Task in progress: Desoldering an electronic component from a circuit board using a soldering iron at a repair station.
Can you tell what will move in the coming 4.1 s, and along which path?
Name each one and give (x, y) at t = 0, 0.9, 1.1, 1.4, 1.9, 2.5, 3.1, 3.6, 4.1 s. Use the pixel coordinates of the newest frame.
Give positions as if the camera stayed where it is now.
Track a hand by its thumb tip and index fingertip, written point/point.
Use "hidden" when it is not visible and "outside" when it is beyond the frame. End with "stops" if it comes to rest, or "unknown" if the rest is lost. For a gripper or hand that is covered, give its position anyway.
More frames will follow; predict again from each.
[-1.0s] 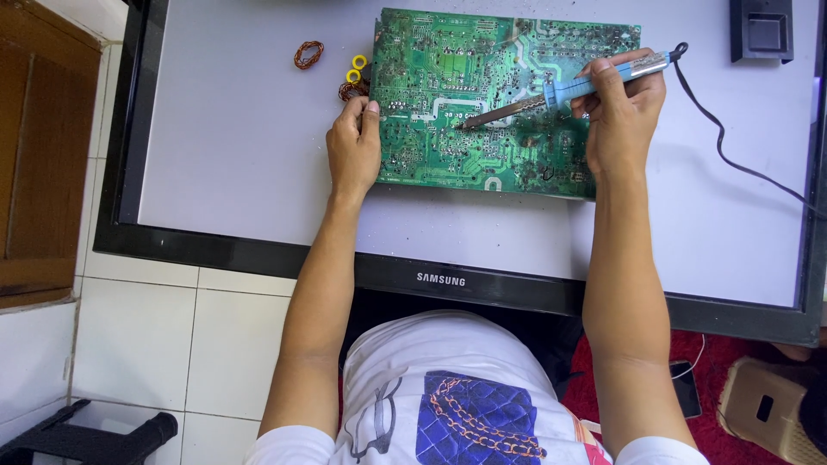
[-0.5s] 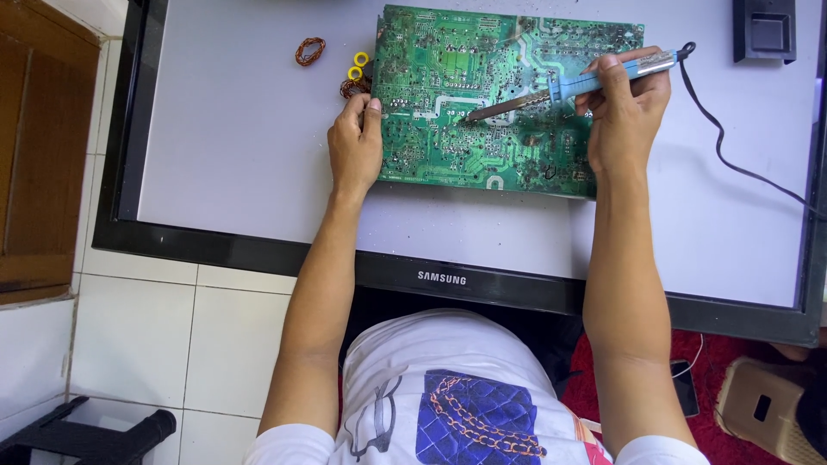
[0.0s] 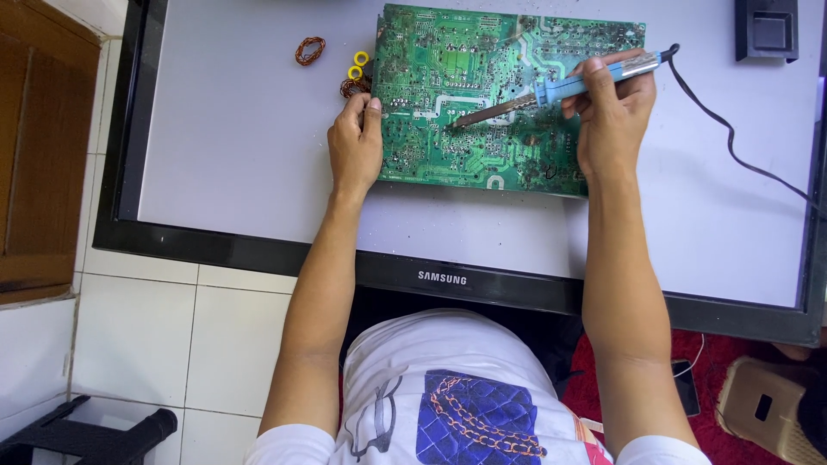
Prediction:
blue soldering iron: (562, 89) (560, 90) (558, 91) (554, 93) (547, 92) (537, 78) (565, 81) (570, 83) (573, 81)
right hand: (592, 56)/(598, 66) (590, 58)/(597, 66) (585, 60)/(596, 67) (578, 62)/(593, 71) (568, 56)/(583, 65) (553, 36)/(573, 42) (597, 39)/(604, 52) (598, 45)/(606, 54) (605, 43)/(611, 55)

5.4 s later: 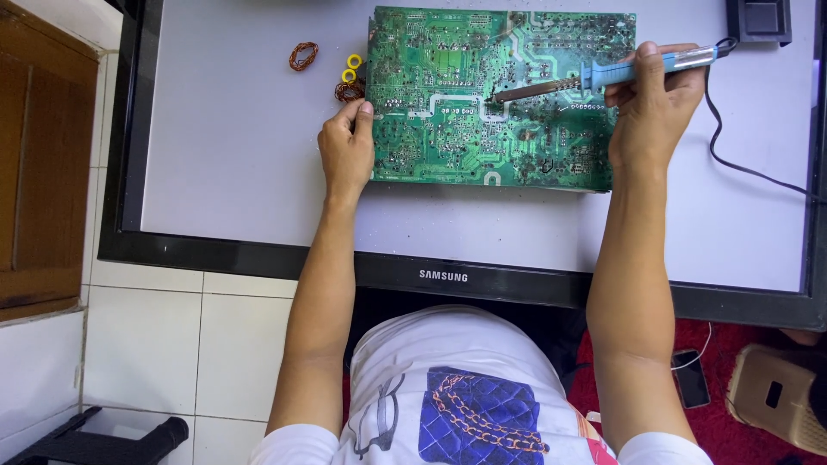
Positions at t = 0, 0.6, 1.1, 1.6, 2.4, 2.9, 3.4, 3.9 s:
blue soldering iron: (605, 76) (592, 72) (588, 73) (592, 74) (593, 72) (588, 77) (593, 72) (595, 72)
copper coil inductor with black base: hidden hidden hidden (339, 83) (421, 105) (442, 122) stops
left hand: (366, 106)/(373, 105) (366, 106)/(375, 107) (339, 102)/(337, 81) (356, 73)/(346, 61) (415, 116)/(425, 82) (432, 119)/(454, 93) (432, 125)/(456, 95) (429, 117)/(460, 95)
right hand: (652, 44)/(657, 55) (634, 45)/(639, 59) (628, 47)/(632, 59) (632, 48)/(636, 60) (635, 48)/(638, 60) (627, 51)/(631, 63) (632, 50)/(636, 61) (636, 50)/(638, 62)

